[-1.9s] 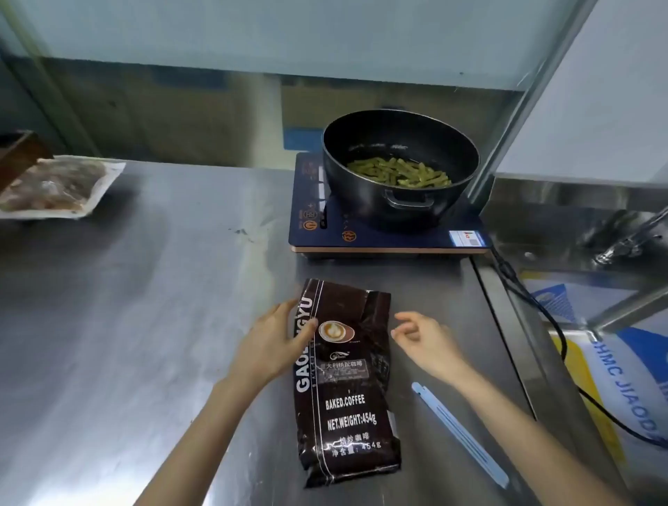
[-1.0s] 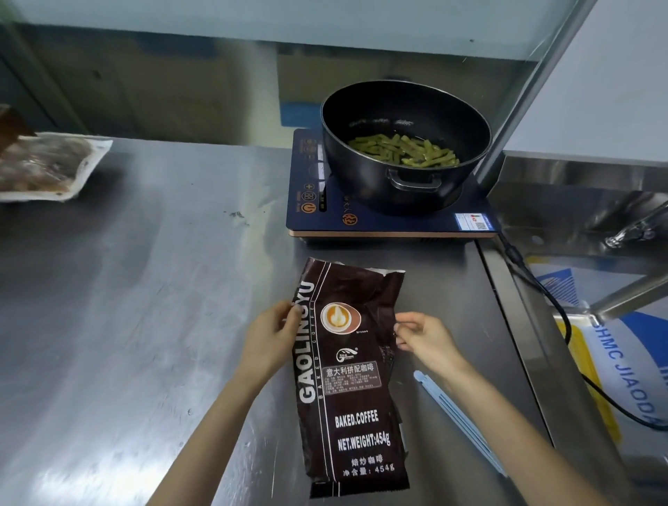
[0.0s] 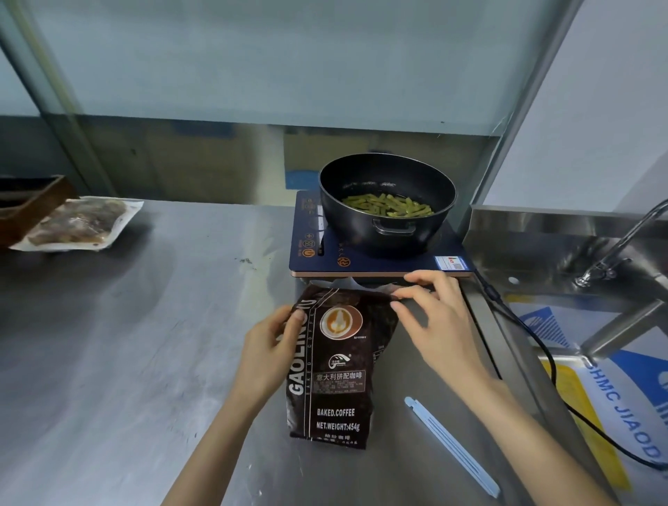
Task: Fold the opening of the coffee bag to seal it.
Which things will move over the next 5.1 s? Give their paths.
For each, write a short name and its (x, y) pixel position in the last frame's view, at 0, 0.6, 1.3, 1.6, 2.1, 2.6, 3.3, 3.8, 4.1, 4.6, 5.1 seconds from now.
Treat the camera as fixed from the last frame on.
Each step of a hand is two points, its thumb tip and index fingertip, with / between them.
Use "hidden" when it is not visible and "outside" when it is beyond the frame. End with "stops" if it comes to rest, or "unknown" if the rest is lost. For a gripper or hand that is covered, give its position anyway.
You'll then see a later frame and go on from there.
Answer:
dark brown coffee bag: (336, 365) (343, 351) (351, 348) (353, 346) (354, 350) (355, 355) (352, 372) stops
left hand: (301, 308)/(317, 312) (288, 302)/(302, 301) (307, 313)/(323, 308) (310, 320)/(322, 304) (315, 319)/(323, 322) (316, 319)/(314, 308) (304, 324)/(323, 312) (306, 315)/(324, 313) (310, 315)/(325, 310) (319, 336)/(322, 304) (317, 341)/(318, 320)
right hand: (395, 301)/(394, 292) (396, 275)/(393, 279) (378, 333)/(400, 293) (380, 338)/(384, 315) (389, 333)/(381, 324) (396, 324)/(395, 304) (404, 319)/(384, 313) (411, 309)/(385, 316) (403, 323)/(383, 316) (385, 347)/(386, 308) (382, 348)/(384, 319)

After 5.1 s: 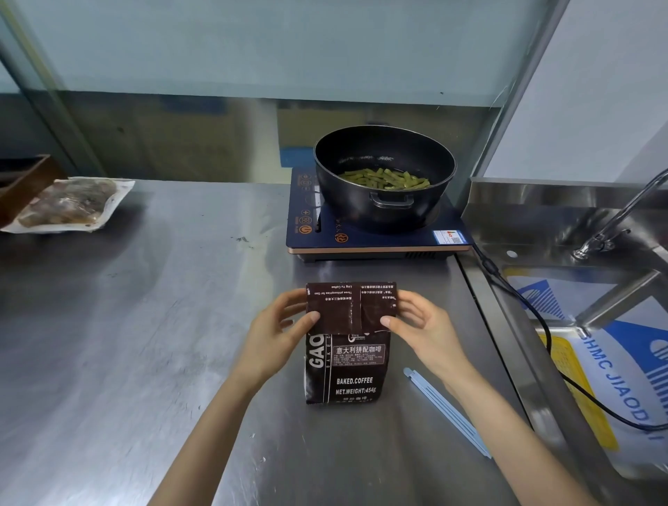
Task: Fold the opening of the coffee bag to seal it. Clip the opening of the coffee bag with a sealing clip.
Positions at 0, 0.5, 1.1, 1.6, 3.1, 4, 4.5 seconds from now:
light blue sealing clip: (448, 413) (448, 413) (448, 413) (441, 399) (426, 304) (365, 319) (363, 320)
left hand: (316, 314)/(316, 293) (316, 310)/(317, 302) (319, 318)/(319, 295) (318, 316)/(319, 291) (322, 316)/(322, 280) (311, 297)/(323, 308) (304, 290)/(318, 298)
right hand: (380, 320)/(382, 291) (382, 317)/(382, 293) (407, 314)/(402, 298) (424, 395)/(428, 371) (410, 299)/(402, 281) (343, 320)/(331, 293) (348, 314)/(329, 287)

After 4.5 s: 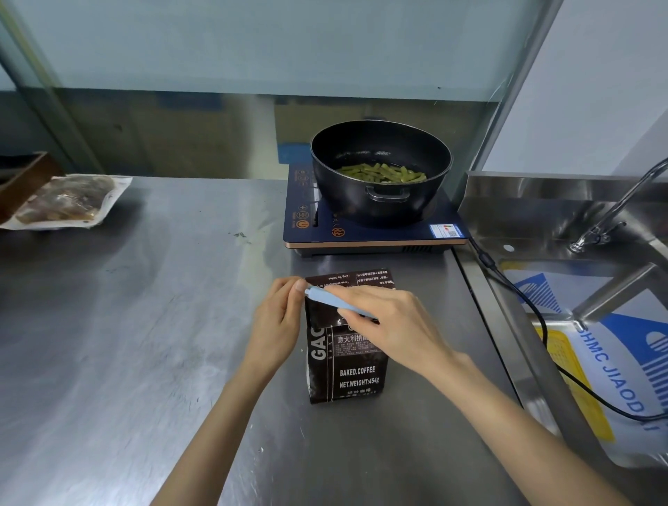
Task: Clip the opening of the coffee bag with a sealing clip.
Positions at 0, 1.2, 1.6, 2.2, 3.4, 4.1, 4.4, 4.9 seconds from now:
light blue sealing clip: (357, 309) (370, 306) (412, 263) (387, 286) (352, 286) (352, 287) (349, 289) (344, 289)
left hand: (300, 281)/(315, 290) (307, 284)/(321, 290) (319, 307)/(311, 280) (322, 310)/(321, 279) (317, 294)/(299, 264) (315, 287)/(311, 277) (313, 288)/(309, 280) (310, 288)/(302, 281)
right hand: (343, 305)/(325, 278) (406, 313)/(406, 312) (453, 279)/(453, 279) (418, 285)/(415, 280) (388, 286)/(385, 270) (388, 283)/(386, 261) (341, 282)/(338, 246) (325, 282)/(320, 268)

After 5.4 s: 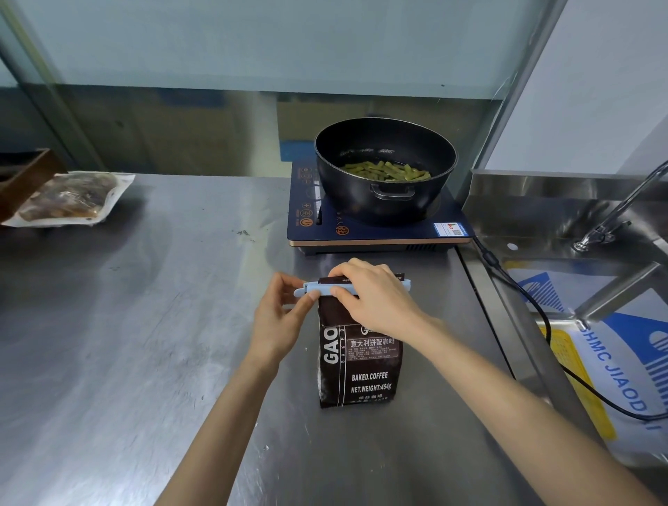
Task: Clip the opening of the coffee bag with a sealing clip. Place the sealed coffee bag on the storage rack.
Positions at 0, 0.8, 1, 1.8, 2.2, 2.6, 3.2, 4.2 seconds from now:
dark brown coffee bag: (360, 342) (362, 341) (361, 340) (359, 338) (358, 337) (361, 341) (402, 363) outside
light blue sealing clip: (351, 288) (353, 286) (353, 286) (350, 282) (348, 278) (353, 282) (405, 291) outside
left hand: (316, 285)/(307, 289) (318, 290)/(311, 286) (319, 292)/(312, 283) (316, 302)/(310, 278) (329, 346)/(321, 327) (328, 349)/(329, 341) (364, 357)/(364, 365) outside
right hand: (331, 281)/(326, 266) (405, 294)/(409, 270) (397, 328)/(400, 308) (395, 339)/(389, 331) (395, 336)/(386, 329) (399, 345)/(393, 336) (447, 375)/(441, 362) outside

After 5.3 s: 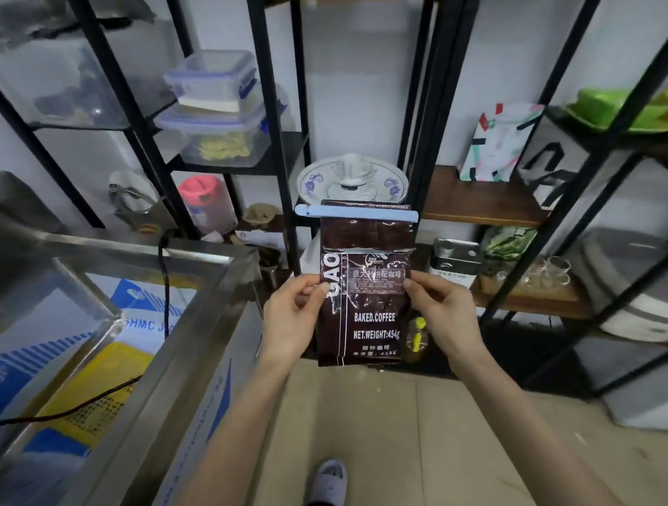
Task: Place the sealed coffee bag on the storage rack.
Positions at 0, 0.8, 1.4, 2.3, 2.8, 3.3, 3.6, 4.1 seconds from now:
dark brown coffee bag: (364, 285) (428, 207) (492, 191) (513, 148) (508, 147) (506, 147) (506, 146) (510, 142)
light blue sealing clip: (357, 213) (437, 153) (496, 147) (514, 115) (513, 117) (510, 112) (509, 111) (513, 108)
left hand: (325, 285)/(328, 281) (400, 199)/(401, 197) (466, 186)/(465, 186) (492, 148)/(486, 143) (489, 148)/(483, 144) (492, 146)/(481, 140) (493, 146)/(482, 139) (494, 145)/(483, 133)
right hand: (404, 281)/(394, 273) (461, 210)/(459, 207) (522, 192)/(518, 191) (534, 157)/(534, 149) (528, 156)/(528, 147) (523, 154)/(530, 146) (524, 154)/(530, 145) (521, 153)/(533, 138)

